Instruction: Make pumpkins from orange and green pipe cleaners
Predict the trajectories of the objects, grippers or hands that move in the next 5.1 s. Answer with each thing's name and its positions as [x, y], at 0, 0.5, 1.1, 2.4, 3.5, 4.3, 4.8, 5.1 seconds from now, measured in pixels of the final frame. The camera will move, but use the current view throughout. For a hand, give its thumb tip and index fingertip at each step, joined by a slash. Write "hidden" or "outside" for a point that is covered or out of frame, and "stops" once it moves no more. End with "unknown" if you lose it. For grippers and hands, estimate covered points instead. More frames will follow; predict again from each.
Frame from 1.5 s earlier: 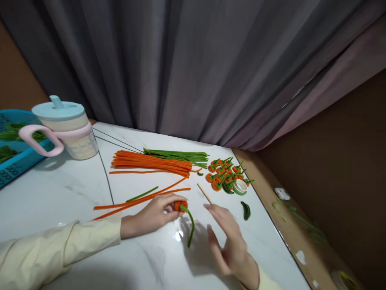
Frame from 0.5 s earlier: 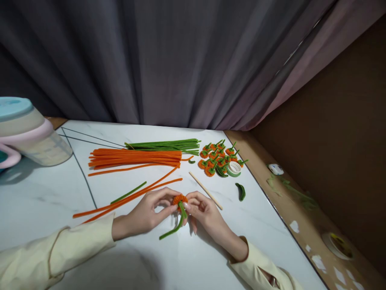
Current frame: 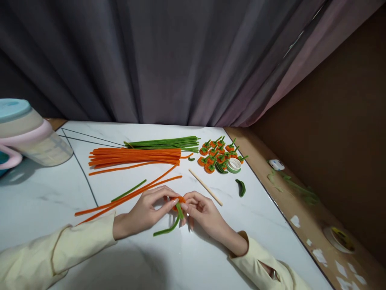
left hand: [175, 201]/[180, 200] [177, 199]/[177, 201] [175, 200]/[179, 198] [174, 206]/[177, 208] [178, 199]/[176, 203] stops
right hand: [180, 204]/[181, 205] [181, 203]/[181, 206] [183, 203]/[182, 205] [182, 203]/[177, 203] [183, 206]/[178, 205] [186, 210]/[178, 205] stops

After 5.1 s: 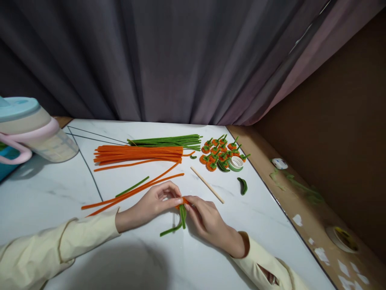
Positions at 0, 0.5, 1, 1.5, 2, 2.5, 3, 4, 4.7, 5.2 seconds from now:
left hand: [184, 200]/[180, 199] [178, 204]/[182, 208] [176, 201]/[180, 199] [177, 202]/[180, 200] [177, 202]/[181, 204] [178, 199]/[180, 202] [183, 201]/[181, 204] [183, 193]/[180, 196] [183, 200]/[179, 207] [181, 196]/[181, 201]
right hand: [188, 207]/[181, 202] [188, 206]/[182, 202] [188, 205]/[182, 200] [188, 205]/[183, 200] [188, 204]/[184, 200] [187, 206]/[183, 202] [189, 201]/[190, 198] [190, 201]/[183, 194] [189, 204]/[182, 197] [195, 201]/[189, 199]

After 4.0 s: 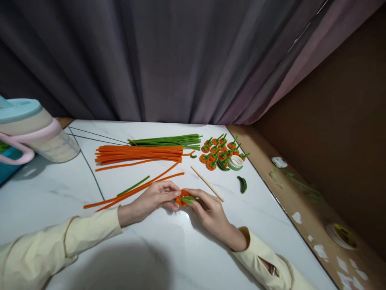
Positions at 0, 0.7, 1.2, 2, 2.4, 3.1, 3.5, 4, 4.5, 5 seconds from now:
orange pipe cleaner pumpkin with long green stem: [183, 198] [182, 201] [181, 196] [182, 202] [182, 204] [181, 204] [181, 203] [180, 208] [180, 207] [184, 196]
left hand: [183, 192]/[180, 195] [183, 198]/[180, 205] [182, 195]/[182, 199] [184, 197]/[180, 203] [185, 199]/[180, 204] [185, 199]/[181, 204] [185, 197]/[181, 201] [187, 196]/[180, 206] [185, 197]/[178, 207] [184, 195]/[184, 195]
right hand: [190, 199]/[184, 193] [190, 202]/[182, 196] [195, 199]/[189, 197] [189, 209]/[183, 207] [192, 209]/[184, 208] [188, 210]/[184, 212] [189, 207]/[185, 206] [189, 210]/[184, 214] [185, 207]/[184, 204] [198, 203]/[194, 198]

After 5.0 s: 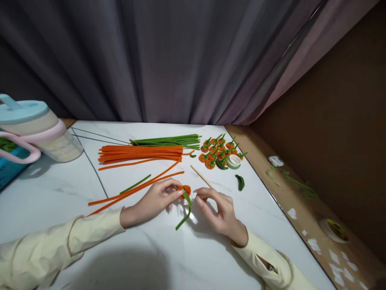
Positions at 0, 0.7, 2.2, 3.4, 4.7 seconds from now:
orange pipe cleaner pumpkin with long green stem: [184, 193] [186, 140] [163, 145] [163, 127] [164, 135]
left hand: [185, 192]/[184, 192] [166, 148]/[184, 142] [176, 161]/[162, 141] [164, 130]/[163, 125] [171, 138]/[162, 139]
right hand: [197, 199]/[194, 194] [200, 135]/[186, 141] [192, 151]/[175, 145] [193, 139]/[174, 126] [197, 139]/[176, 133]

